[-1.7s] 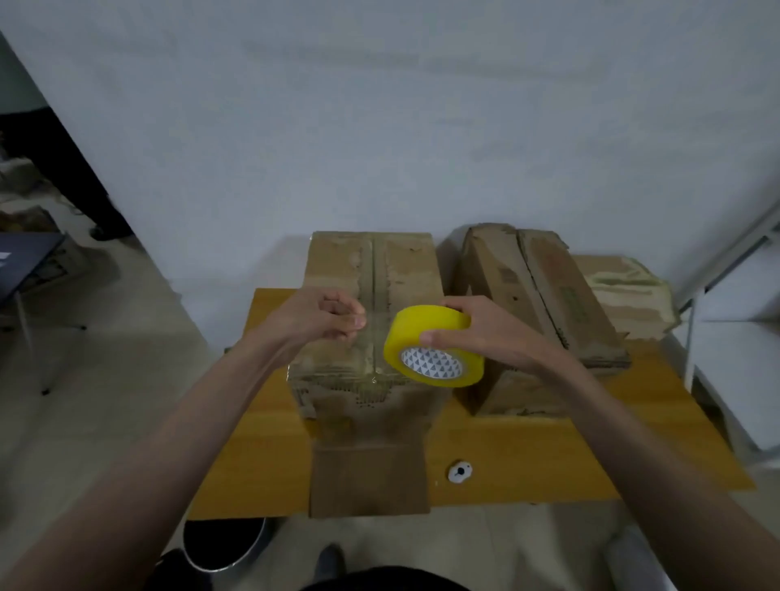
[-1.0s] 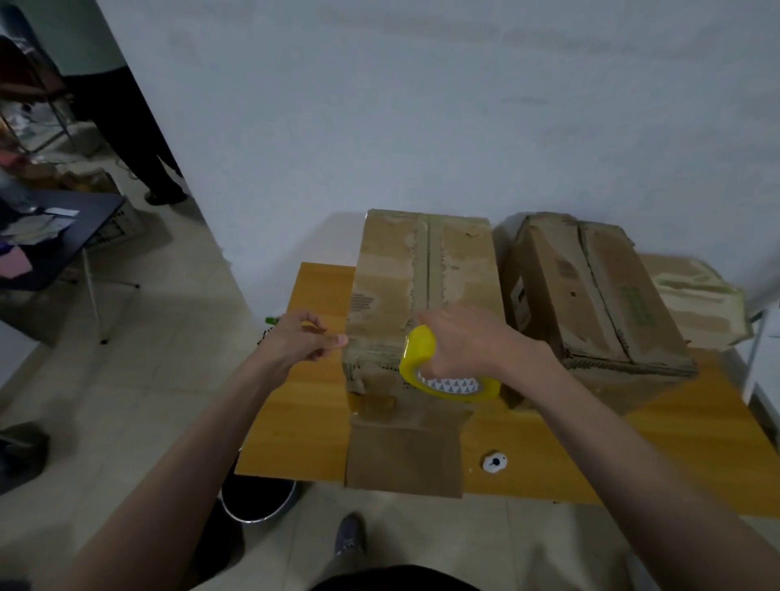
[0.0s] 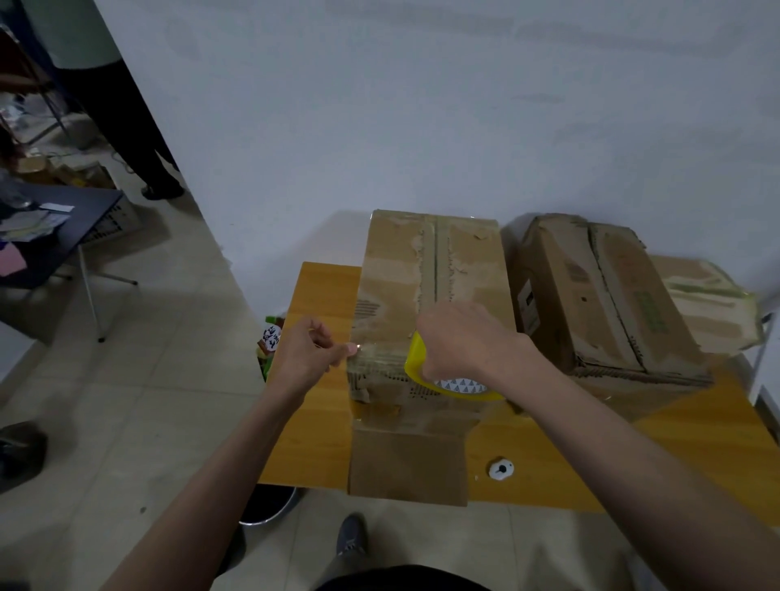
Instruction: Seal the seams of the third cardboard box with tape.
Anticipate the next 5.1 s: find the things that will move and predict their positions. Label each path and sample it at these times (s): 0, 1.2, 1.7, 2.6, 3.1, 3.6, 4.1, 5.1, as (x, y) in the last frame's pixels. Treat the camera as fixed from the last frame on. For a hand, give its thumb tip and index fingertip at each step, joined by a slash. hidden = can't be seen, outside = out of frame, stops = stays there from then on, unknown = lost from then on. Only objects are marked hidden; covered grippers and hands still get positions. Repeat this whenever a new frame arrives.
yellow tape roll: (450, 367) (452, 363) (498, 365) (541, 372) (580, 374) (610, 388) (574, 397) (576, 398)
left hand: (358, 346)/(329, 339) (394, 394)/(371, 341) (415, 408)/(381, 343) (461, 423)/(446, 351) (477, 425)/(459, 350) (498, 436)/(490, 360) (497, 437)/(491, 360) (492, 433)/(492, 361)
right hand: (434, 357)/(443, 348) (449, 371)/(457, 325) (492, 371)/(489, 324) (528, 373)/(525, 318) (567, 375)/(570, 338) (613, 387)/(599, 348) (578, 405)/(575, 378) (518, 474)/(509, 471)

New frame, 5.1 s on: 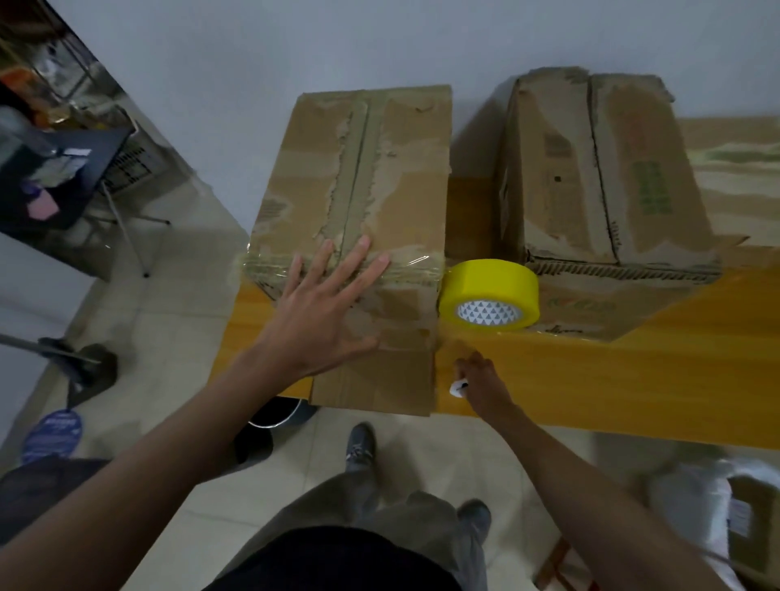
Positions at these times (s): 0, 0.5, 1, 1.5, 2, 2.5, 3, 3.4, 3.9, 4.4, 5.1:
yellow tape roll: (490, 295) (490, 295) (492, 286) (503, 286) (488, 288) (490, 285) (499, 284) (547, 229) (555, 233) (580, 221) (585, 231)
small white oval cutter: (459, 388) (513, 362) (478, 294) (457, 273) (493, 374) stops
left hand: (382, 335)/(383, 253) (463, 248)/(478, 234) (487, 269)/(506, 268) (481, 257)/(502, 268) (492, 265)/(513, 260) (488, 269)/(507, 262) (514, 280)/(527, 261) (550, 227)/(531, 184) (532, 213)/(531, 202) (545, 194)/(549, 188) (548, 213)/(566, 193)
right hand: (479, 388)/(466, 384) (519, 366)/(505, 355) (472, 291)/(475, 287) (455, 270)/(460, 269) (500, 373)/(498, 365) (493, 371)/(498, 355) (505, 317)/(518, 246) (522, 267)/(545, 244) (510, 274)/(546, 256) (519, 261)/(565, 245) (524, 269)/(568, 250)

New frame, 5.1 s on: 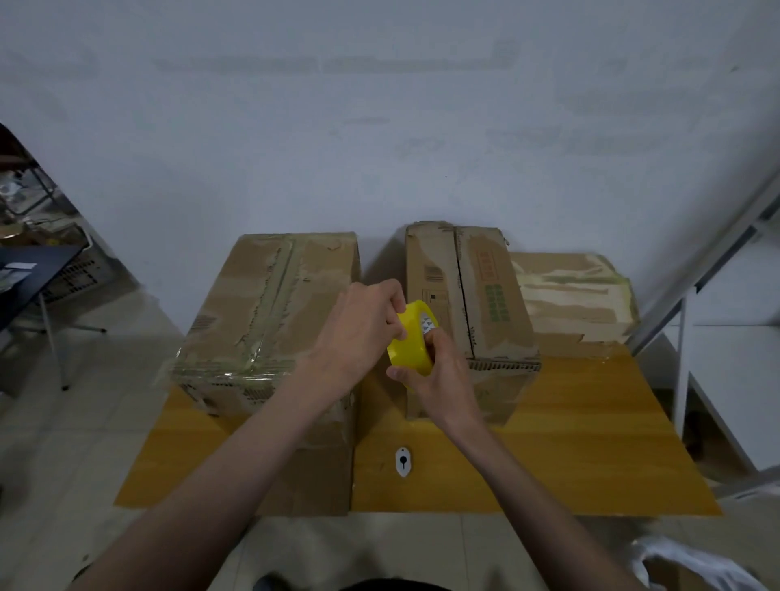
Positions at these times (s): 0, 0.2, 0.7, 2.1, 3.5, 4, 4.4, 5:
yellow tape roll: (413, 338) (412, 339) (399, 343) (390, 364) (400, 360) (399, 351) (408, 351) (407, 357)
left hand: (395, 326)/(401, 314) (405, 337)/(404, 296) (401, 319)/(400, 312) (392, 341)/(381, 332) (396, 330)/(396, 324) (386, 320)/(388, 320) (390, 330)/(392, 323) (397, 335)/(396, 318)
right hand: (385, 365)/(415, 350) (385, 370)/(416, 357) (371, 370)/(407, 361) (359, 396)/(394, 380) (372, 384)/(405, 367) (380, 381)/(410, 356) (390, 383)/(424, 360) (391, 386)/(415, 358)

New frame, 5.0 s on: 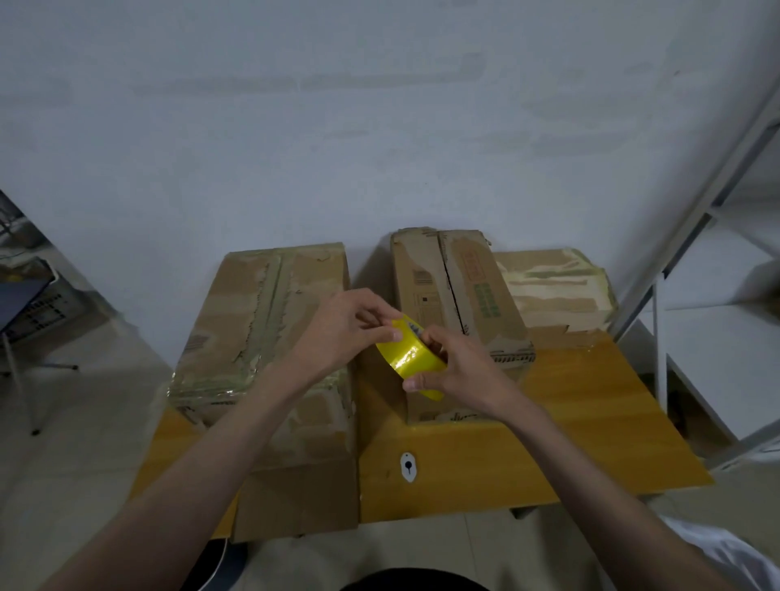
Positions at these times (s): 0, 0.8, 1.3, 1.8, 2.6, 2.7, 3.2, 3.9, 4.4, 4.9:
yellow tape roll: (412, 355) (428, 362) (418, 410) (444, 449) (451, 455) stops
left hand: (400, 335)/(398, 318) (397, 328)/(401, 336) (395, 378)/(404, 365) (413, 445)/(411, 404) (289, 368)/(290, 361) (293, 378)/(291, 369) (304, 396)/(298, 375) (323, 392)/(315, 375) (243, 388)/(247, 382) (230, 403)/(216, 391)
right hand: (399, 385)/(420, 356) (407, 366)/(422, 326) (416, 407)/(420, 389) (438, 451)/(430, 408) (417, 422)/(418, 429) (382, 387)/(378, 387) (306, 394)/(315, 378) (345, 382)/(340, 380) (275, 383)/(275, 379) (250, 403)/(259, 391)

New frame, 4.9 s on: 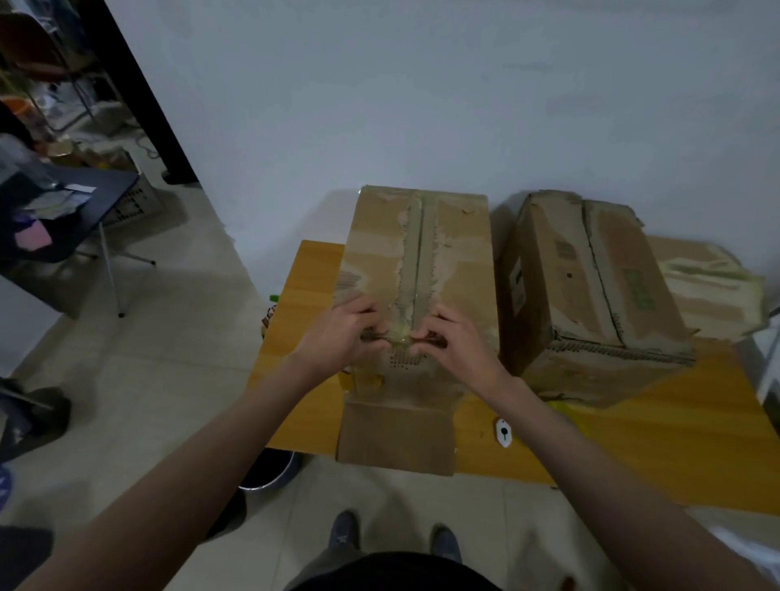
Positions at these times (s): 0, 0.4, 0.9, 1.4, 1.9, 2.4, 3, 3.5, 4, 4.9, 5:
large taped cardboard box: (414, 292) (414, 292) (414, 292) (414, 292) (414, 292) (414, 292) (414, 292) (364, 287) (365, 298) stops
left hand: (387, 347)/(374, 333) (360, 341)/(360, 326) (330, 335)/(317, 329) (331, 342)/(339, 309) (348, 336)/(356, 318) (366, 343)/(376, 338) (395, 342)/(407, 331) (385, 339)/(340, 297) (364, 324)/(324, 281) (412, 275)/(407, 240) (443, 289)/(440, 253)
right hand: (409, 352)/(418, 343) (390, 350)/(411, 344) (354, 341)/(364, 336) (355, 341)/(363, 334) (417, 348)/(413, 333) (452, 347)/(454, 347) (472, 352)/(476, 349) (429, 271)/(430, 262) (452, 243)/(467, 232) (491, 302)/(509, 272) (517, 315)/(534, 284)

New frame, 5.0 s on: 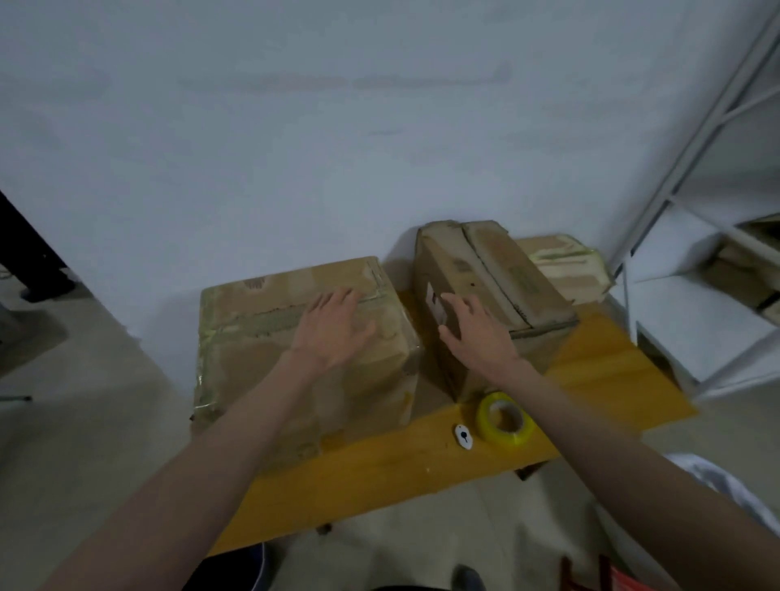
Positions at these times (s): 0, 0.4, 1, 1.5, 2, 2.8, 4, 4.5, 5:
yellow tape roll: (505, 419) (505, 419) (509, 420) (502, 406) (521, 366) (451, 293) (397, 265) stops
left hand: (375, 320)/(363, 291) (488, 371)/(478, 344) (485, 449)/(473, 431) (485, 413)/(482, 387) (506, 350)/(506, 344) (401, 257)/(400, 255) (377, 256)/(380, 253) (369, 245)/(383, 244) (368, 266)/(381, 254)
right hand: (441, 324)/(446, 296) (522, 363)/(520, 341) (513, 448)/(503, 416) (512, 434)/(500, 410) (532, 385)/(520, 371) (443, 290)/(452, 277) (374, 235)/(406, 252) (385, 253)/(408, 247) (389, 260)/(406, 258)

